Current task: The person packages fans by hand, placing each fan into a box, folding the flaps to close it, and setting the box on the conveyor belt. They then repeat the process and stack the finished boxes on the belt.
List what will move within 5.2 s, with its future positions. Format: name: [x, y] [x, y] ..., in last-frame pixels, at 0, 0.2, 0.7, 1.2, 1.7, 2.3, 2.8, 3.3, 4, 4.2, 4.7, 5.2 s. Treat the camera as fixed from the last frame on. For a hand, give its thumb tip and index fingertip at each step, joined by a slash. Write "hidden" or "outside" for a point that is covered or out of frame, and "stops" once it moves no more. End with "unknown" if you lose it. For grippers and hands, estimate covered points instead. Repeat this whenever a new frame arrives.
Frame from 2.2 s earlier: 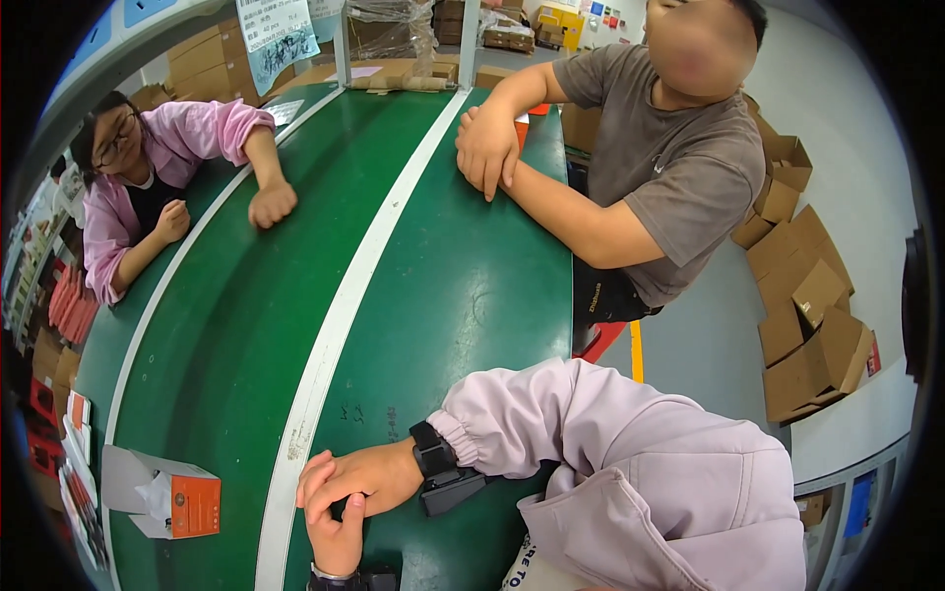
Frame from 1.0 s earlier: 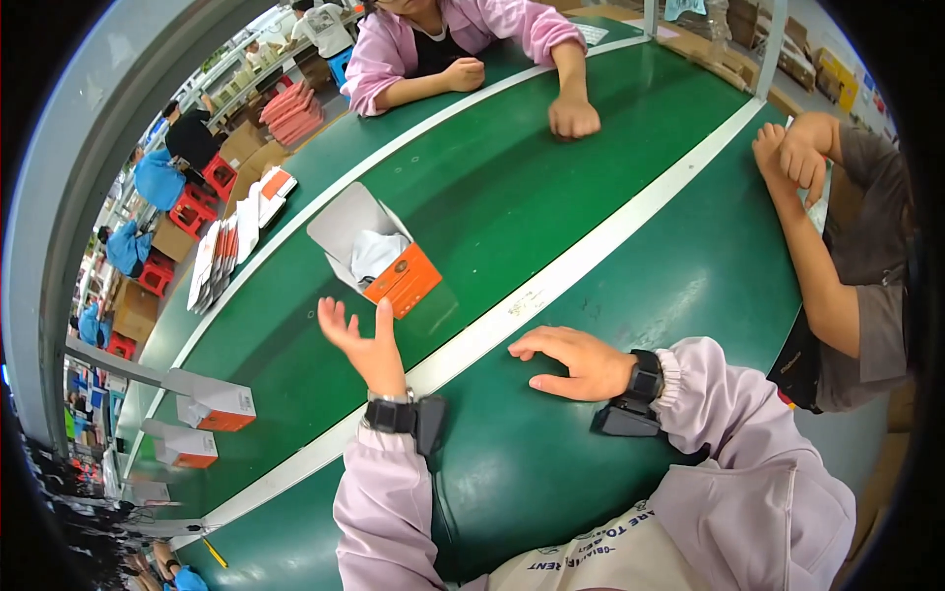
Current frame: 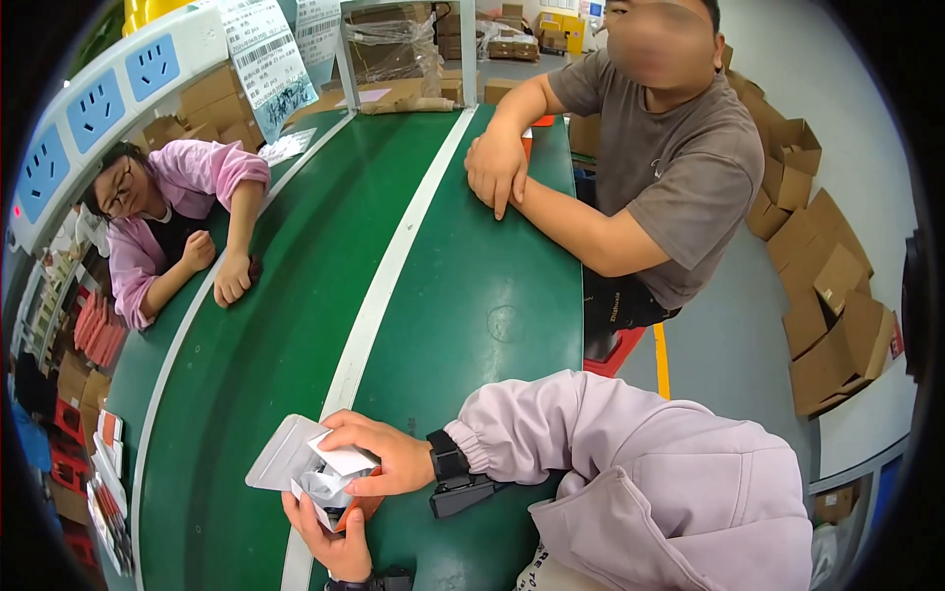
orange and white fan box: [331, 480] [328, 483] [332, 486] [339, 497] [349, 497] [346, 498] [347, 500] [351, 501] [349, 500] [350, 504] [354, 504] [346, 496]
left hand: [352, 512]/[295, 490] [352, 516]/[304, 490] [359, 526]/[332, 497] [359, 517]/[317, 515] [372, 527]/[330, 515] [355, 544]/[350, 534] [362, 548]/[343, 533] [369, 526]/[337, 524] [366, 532]/[351, 533] [371, 540]/[359, 541] [362, 528]/[355, 535] [344, 525]/[325, 516]
right hand: [355, 490]/[321, 444] [359, 489]/[319, 463] [361, 489]/[334, 478] [372, 506]/[344, 473] [373, 510]/[348, 486] [375, 514]/[370, 515] [380, 521]/[368, 518] [374, 517]/[358, 507] [377, 522]/[369, 520] [381, 528]/[377, 527] [395, 533]/[389, 530] [378, 524]/[374, 525]

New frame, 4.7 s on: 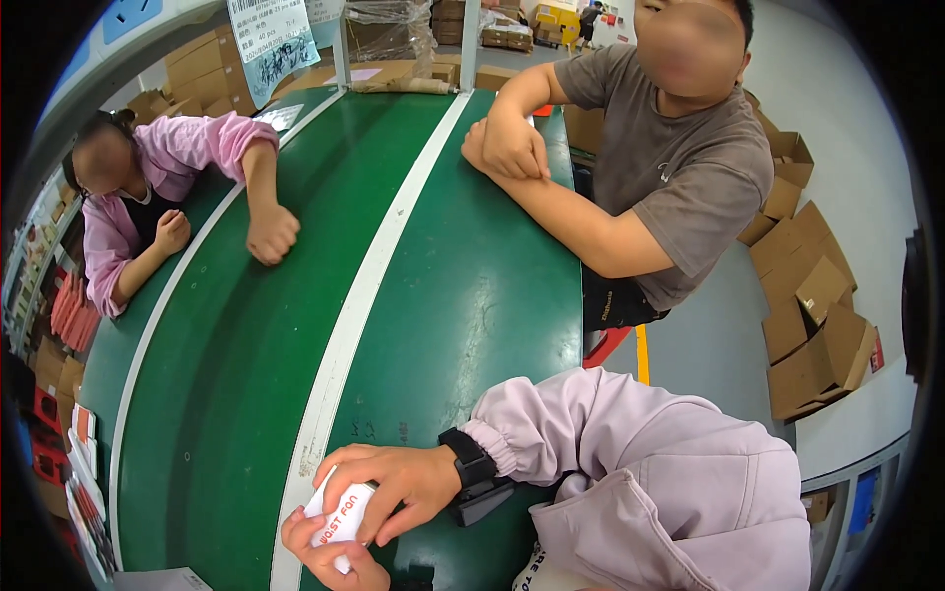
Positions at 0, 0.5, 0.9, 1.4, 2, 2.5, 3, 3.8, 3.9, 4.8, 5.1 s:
orange and white fan box: [341, 516] [328, 492] [381, 273] [507, 145] stops
orange and white fan box: [162, 581] [162, 581] [162, 581] [176, 575] [183, 564] [326, 505] [330, 499] [342, 506] [352, 516] [329, 510] [336, 519]
left hand: [349, 539]/[342, 546] [330, 535]/[310, 526] outside [177, 587]/outside [175, 565]/[160, 565] [342, 536]/[270, 499] [368, 522]/[289, 517] [357, 514]/[335, 514] [358, 519]/[336, 522] [337, 540]/[324, 540] [342, 552]/[329, 551]
right hand: [385, 545]/[380, 543] [366, 535]/[363, 537] [393, 308]/[391, 293] [374, 372]/[369, 361] [358, 452]/[353, 445] [366, 527]/[340, 474] [374, 492]/[342, 459] [385, 503]/[359, 485] [385, 511]/[361, 483] [361, 526]/[346, 522] [375, 538]/[365, 535]

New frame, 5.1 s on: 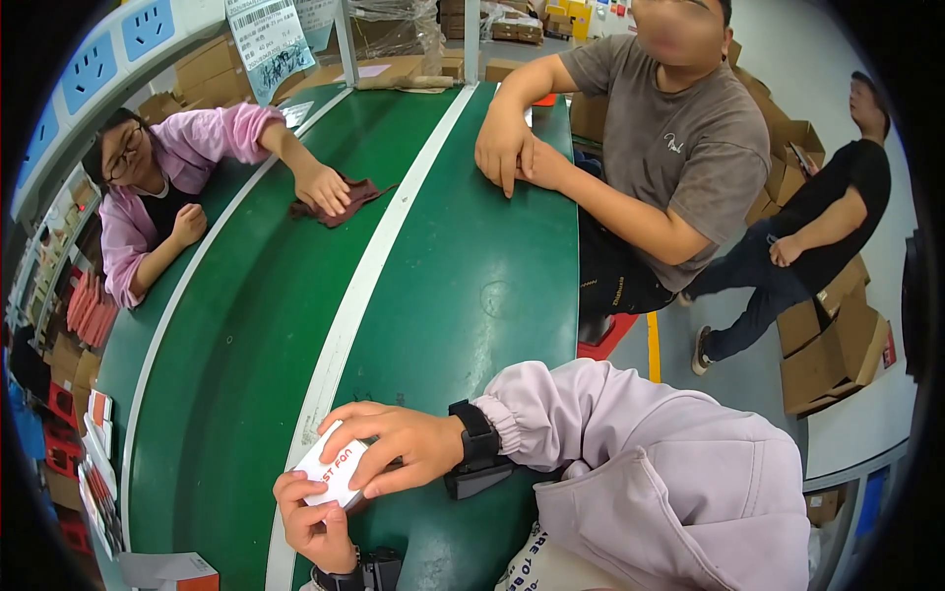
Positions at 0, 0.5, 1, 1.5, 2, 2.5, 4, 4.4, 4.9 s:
orange and white fan box: [335, 468] [355, 324] [503, 151] stops
orange and white fan box: [174, 573] [174, 573] [183, 566] [189, 573] [235, 513] [350, 426] [343, 426] [352, 441] [364, 441]
left hand: [341, 507]/[329, 506] [243, 531]/[219, 528] [186, 582]/outside outside/[172, 574] [207, 546]/[203, 516] [328, 485]/[277, 470] [338, 463]/[315, 457] [342, 472]/[307, 472] [365, 486]/[319, 476]
right hand: [371, 492]/[362, 487] [372, 358]/[364, 345] [400, 313]/[399, 295] [374, 405]/[372, 401] [370, 443]/[353, 416] [386, 459]/[357, 399] [375, 458]/[343, 428] [370, 462]/[351, 431] [380, 479]/[357, 454]

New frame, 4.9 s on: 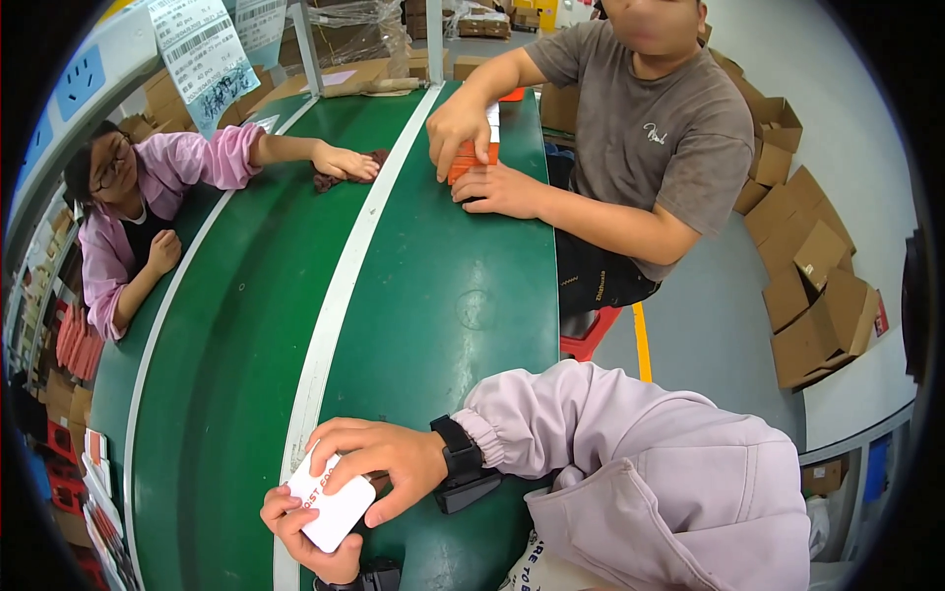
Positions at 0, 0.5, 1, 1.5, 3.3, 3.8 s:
orange and white fan box: [332, 498] [330, 487] [325, 488] [321, 485] [429, 216] [429, 216]
left hand: [352, 523]/[306, 515] [337, 516]/[322, 516] [329, 514]/[315, 506] [313, 510]/[262, 475] [346, 482]/[335, 454] unknown
right hand: [365, 516]/[338, 495] [361, 502]/[341, 488] [369, 511]/[345, 507] [369, 503]/[313, 438] [351, 486]/[356, 487] [350, 480]/[355, 482]

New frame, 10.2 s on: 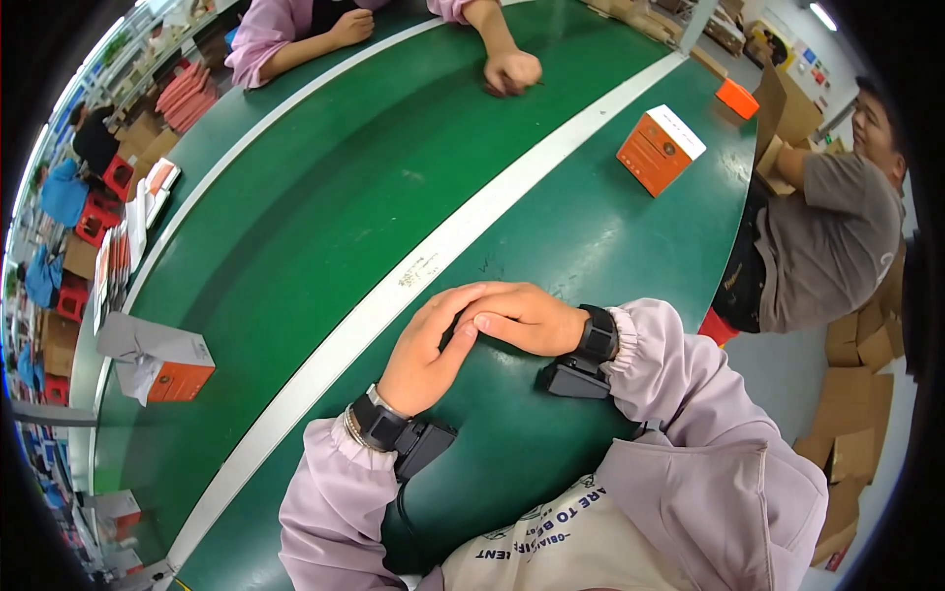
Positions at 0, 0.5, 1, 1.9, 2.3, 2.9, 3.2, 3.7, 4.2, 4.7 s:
orange and white fan box: [164, 363] [164, 363] [188, 341] [464, 294] [466, 287] [479, 285] [488, 312] [491, 316] [476, 321] [608, 187]
left hand: [473, 329]/[477, 289] [187, 377]/[172, 385] [155, 374]/[163, 352] [398, 323]/[358, 284] [437, 325]/[407, 285] [468, 320]/[469, 290] [464, 324]/[439, 295] [488, 354]/[473, 334] [467, 359]/[454, 359] [442, 284]/[428, 263]
right hand: [481, 325]/[468, 329] [483, 333]/[471, 329] [456, 328]/[449, 324] [467, 327]/[485, 245] [473, 324]/[465, 268] [496, 316]/[482, 285] [508, 312]/[507, 258] [504, 357]/[494, 304] [491, 367]/[482, 354] [604, 205]/[613, 183]

